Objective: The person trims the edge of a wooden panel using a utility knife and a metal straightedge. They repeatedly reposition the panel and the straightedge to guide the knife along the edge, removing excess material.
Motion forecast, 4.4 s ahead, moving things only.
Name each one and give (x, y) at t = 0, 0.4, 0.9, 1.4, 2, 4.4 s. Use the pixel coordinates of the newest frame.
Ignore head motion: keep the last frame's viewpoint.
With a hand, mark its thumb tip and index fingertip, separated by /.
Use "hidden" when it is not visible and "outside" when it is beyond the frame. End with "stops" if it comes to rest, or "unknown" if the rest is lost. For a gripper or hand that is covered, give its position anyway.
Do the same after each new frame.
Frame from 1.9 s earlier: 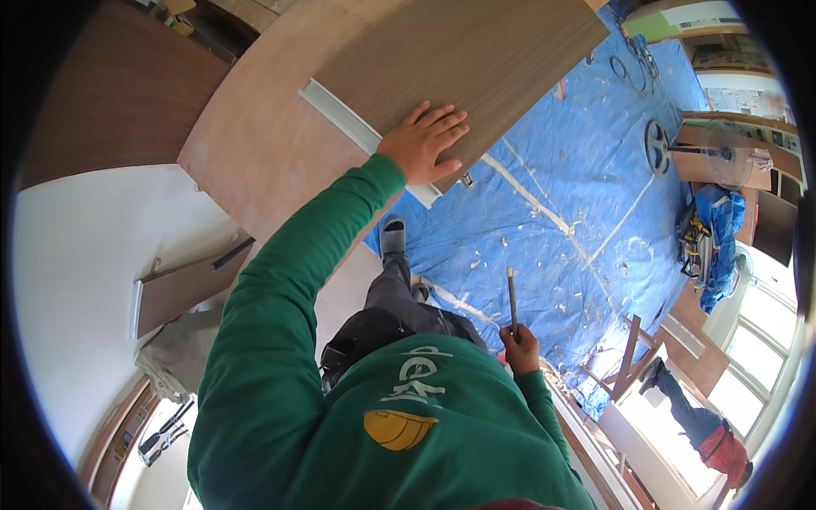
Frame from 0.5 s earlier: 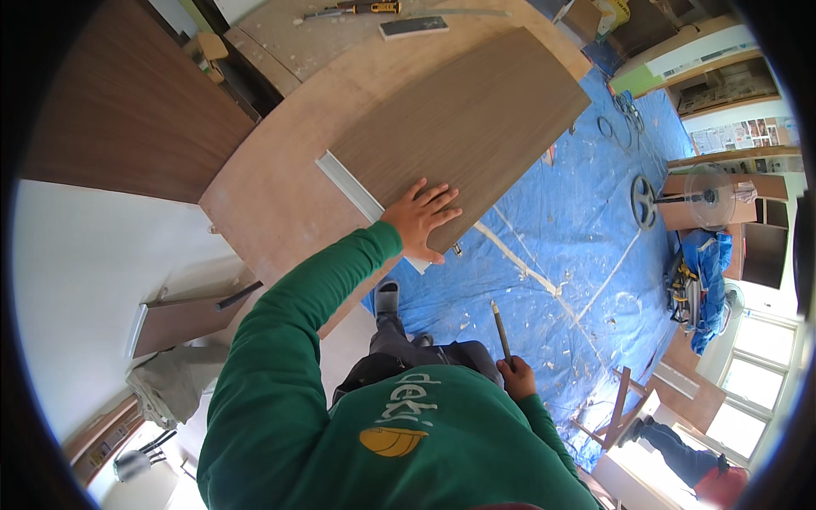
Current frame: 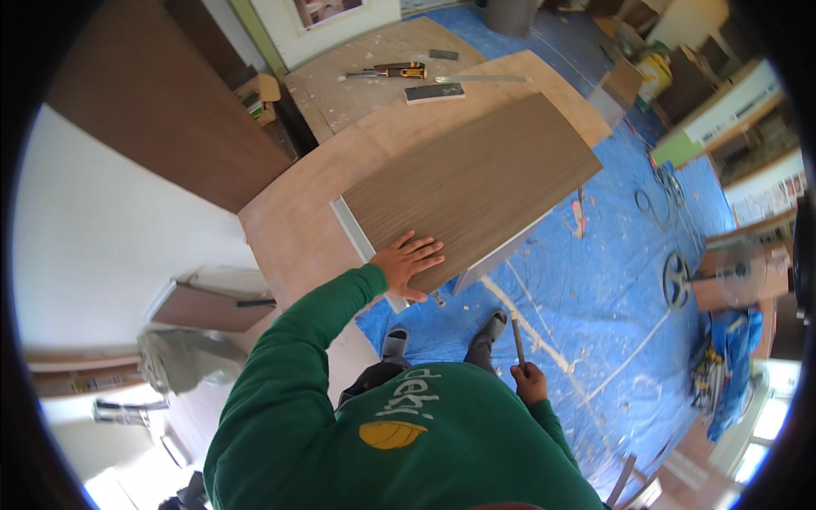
chisel with black and yellow handle: (390, 68) (390, 68) (390, 68) (390, 68) (390, 68) (538, 232)
flat metal file: (519, 344) (554, 270) (534, 137) (503, 97) hidden (518, 112)
left hand: (423, 300)/(442, 256) (450, 265)/(445, 227) (474, 198)/(449, 181) (473, 194)/(451, 177) (473, 193)/(452, 177) (504, 231)/(509, 224)
right hand: (510, 367)/(514, 373) (561, 295)/(564, 297) (554, 152)/(555, 145) (521, 97)/(519, 91) (410, 73)/(407, 70) (556, 238)/(519, 222)

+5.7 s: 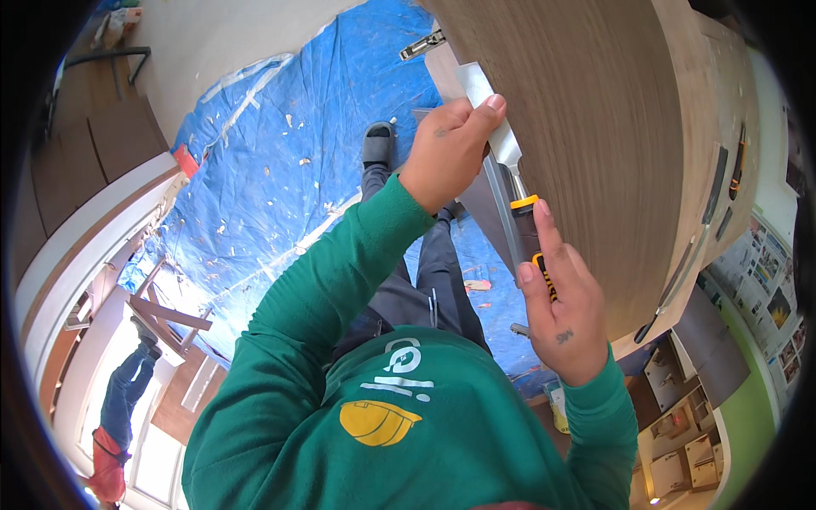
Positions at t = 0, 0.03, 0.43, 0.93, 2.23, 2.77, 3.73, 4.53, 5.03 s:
chisel with black and yellow handle: (516, 182) (519, 183) (531, 177) (533, 170) (526, 176) (582, 235) (572, 245) stops
left hand: (498, 103)/(490, 144) (499, 102)/(491, 144) (501, 88)/(499, 130) (499, 84)/(501, 123) (500, 93)/(500, 131) (485, 96)/(470, 52) (465, 107)/(474, 80) (473, 54)/(466, 5) (467, 47)/(461, 1)
right hand: (527, 270)/(542, 202) (529, 271)/(544, 203) (536, 258)/(545, 188) (537, 253)/(546, 181) (531, 259)/(543, 189) (552, 255)/(570, 200) (559, 245)/(575, 193) (564, 245)/(577, 192) (561, 253)/(576, 199)

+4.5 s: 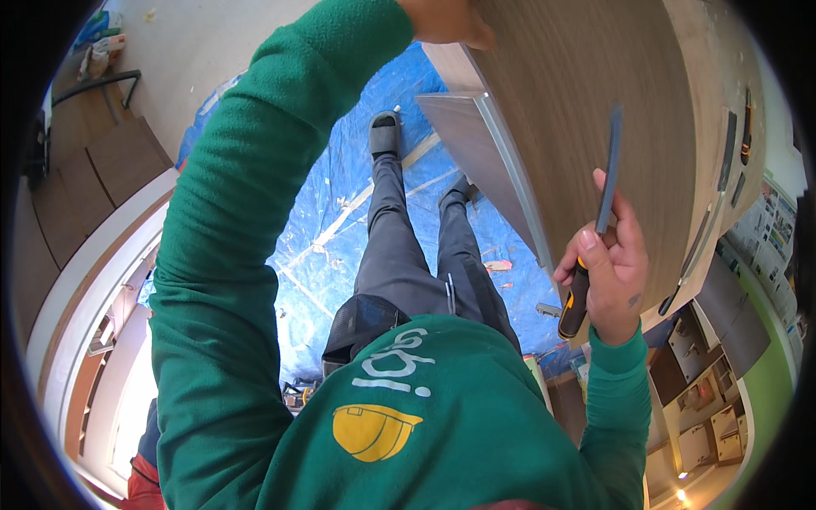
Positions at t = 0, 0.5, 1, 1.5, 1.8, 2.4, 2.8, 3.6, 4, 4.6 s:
chisel with black and yellow handle: (600, 227) (599, 234) (599, 237) (620, 201) (544, 155) (521, 140) (515, 127) (518, 132) (512, 130) (511, 129)
left hand: (475, 40)/outside (467, 33)/outside (467, 38)/outside (508, 214)/(521, 157) (487, 100)/(504, 117) (494, 75)/(495, 102) (490, 65)/(495, 91) (490, 64)/(493, 95) (489, 64)/(488, 99) (485, 60)/(484, 92)
right hand: (587, 231)/(595, 174) (585, 239)/(596, 182) (584, 242)/(595, 185) (602, 205)/(625, 135) (546, 170)/(527, 86) (514, 149)/(508, 78) (512, 139)/(505, 73) unknown

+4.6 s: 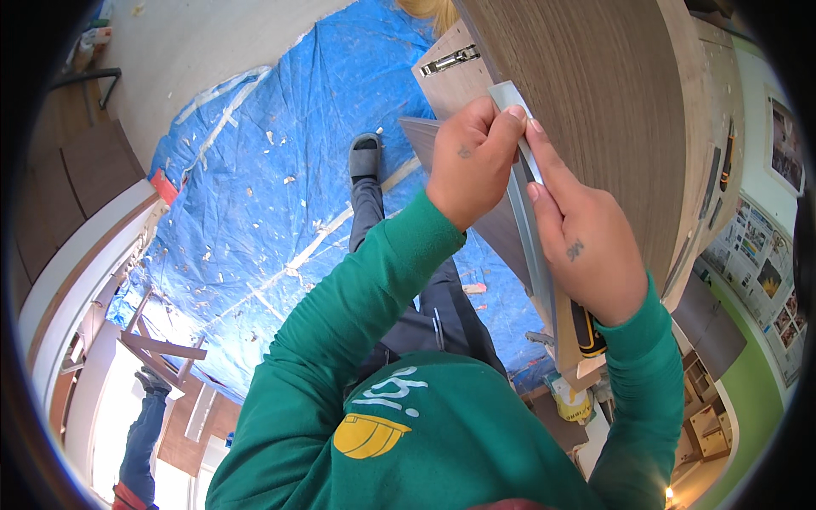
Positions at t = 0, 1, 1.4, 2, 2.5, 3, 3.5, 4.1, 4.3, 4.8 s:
chisel with black and yellow handle: (535, 178) (535, 156) (536, 154) (527, 135) (532, 148) (528, 146) (527, 159) (528, 153) (545, 141) (611, 196)
left hand: (515, 104)/(507, 136) (517, 92)/(512, 123) (515, 86)/(513, 115) (507, 69)/(503, 102) (510, 83)/(504, 116) (505, 80)/(497, 115) (507, 90)/(497, 126) (504, 82)/(492, 117) (478, 51)/(465, 73) (466, 38)/outside
right hand: (534, 188)/(534, 122) (536, 172)/(533, 102) (536, 167)/(532, 98) (532, 152)/(525, 85) (533, 164)/(530, 97) (529, 163)/(527, 97) (528, 178)/(527, 107) (530, 164)/(524, 96) (544, 156)/(543, 84) (602, 208)/(615, 150)

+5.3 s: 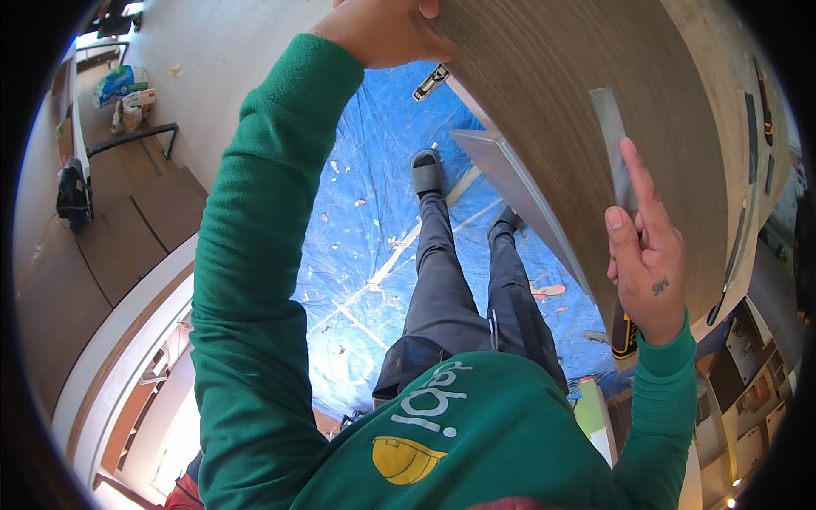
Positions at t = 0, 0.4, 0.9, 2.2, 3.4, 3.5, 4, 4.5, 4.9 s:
chisel with black and yellow handle: (625, 198) (624, 205) (614, 205) (497, 122) (519, 130) (520, 130) (520, 133) (515, 130) (511, 120)
left hand: (441, 58)/(420, 11) (439, 58)/(417, 9) (477, 85)/outside (464, 72)/(483, 104) (533, 136)/(520, 132) (533, 137)/(520, 131) (534, 140)/(520, 131) (531, 138)/(521, 129) (531, 133)/(519, 130)
right hand: (616, 211)/(626, 147) (615, 218)/(626, 154) (603, 216)/(615, 155) (496, 137)/(478, 75) (502, 142)/(480, 78) (501, 143)/(480, 78) (502, 144)/(480, 81) (501, 141)/(477, 83) (495, 138)/(472, 74)

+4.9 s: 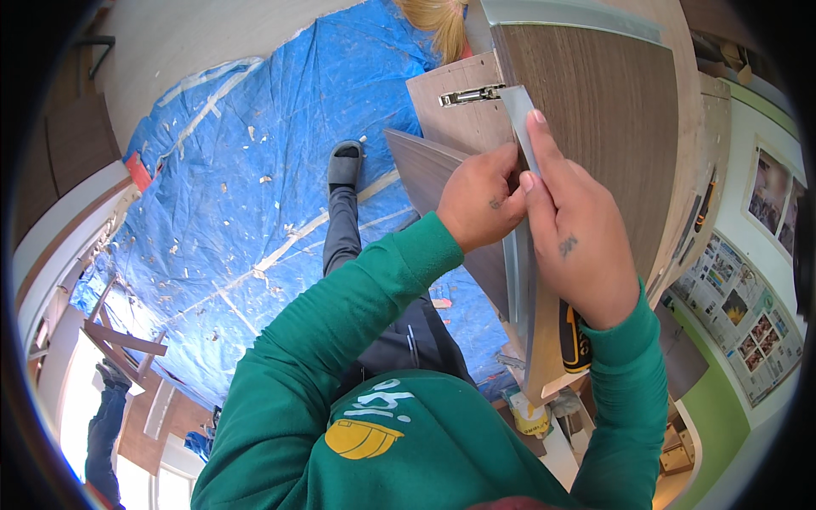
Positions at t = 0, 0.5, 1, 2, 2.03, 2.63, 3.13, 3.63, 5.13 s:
chisel with black and yellow handle: (533, 168) (537, 181) (538, 184) (544, 183) (544, 184) (540, 174) (540, 168) (553, 202) (544, 192)
left hand: (535, 182)/(518, 172) (537, 188)/(518, 176) (539, 185)/(518, 177) (542, 193)/(514, 189) (542, 192)/(514, 188) (532, 181)/(507, 178) (528, 112)/(524, 146) (527, 116)/(513, 151) (531, 108)/(513, 145)
right hand: (529, 186)/(535, 116) (535, 195)/(540, 127) (534, 193)/(540, 125) (542, 186)/(545, 117) (542, 189)/(544, 119) (539, 188)/(544, 119) (538, 177)/(544, 110) (552, 235)/(557, 164) (548, 224)/(552, 149)

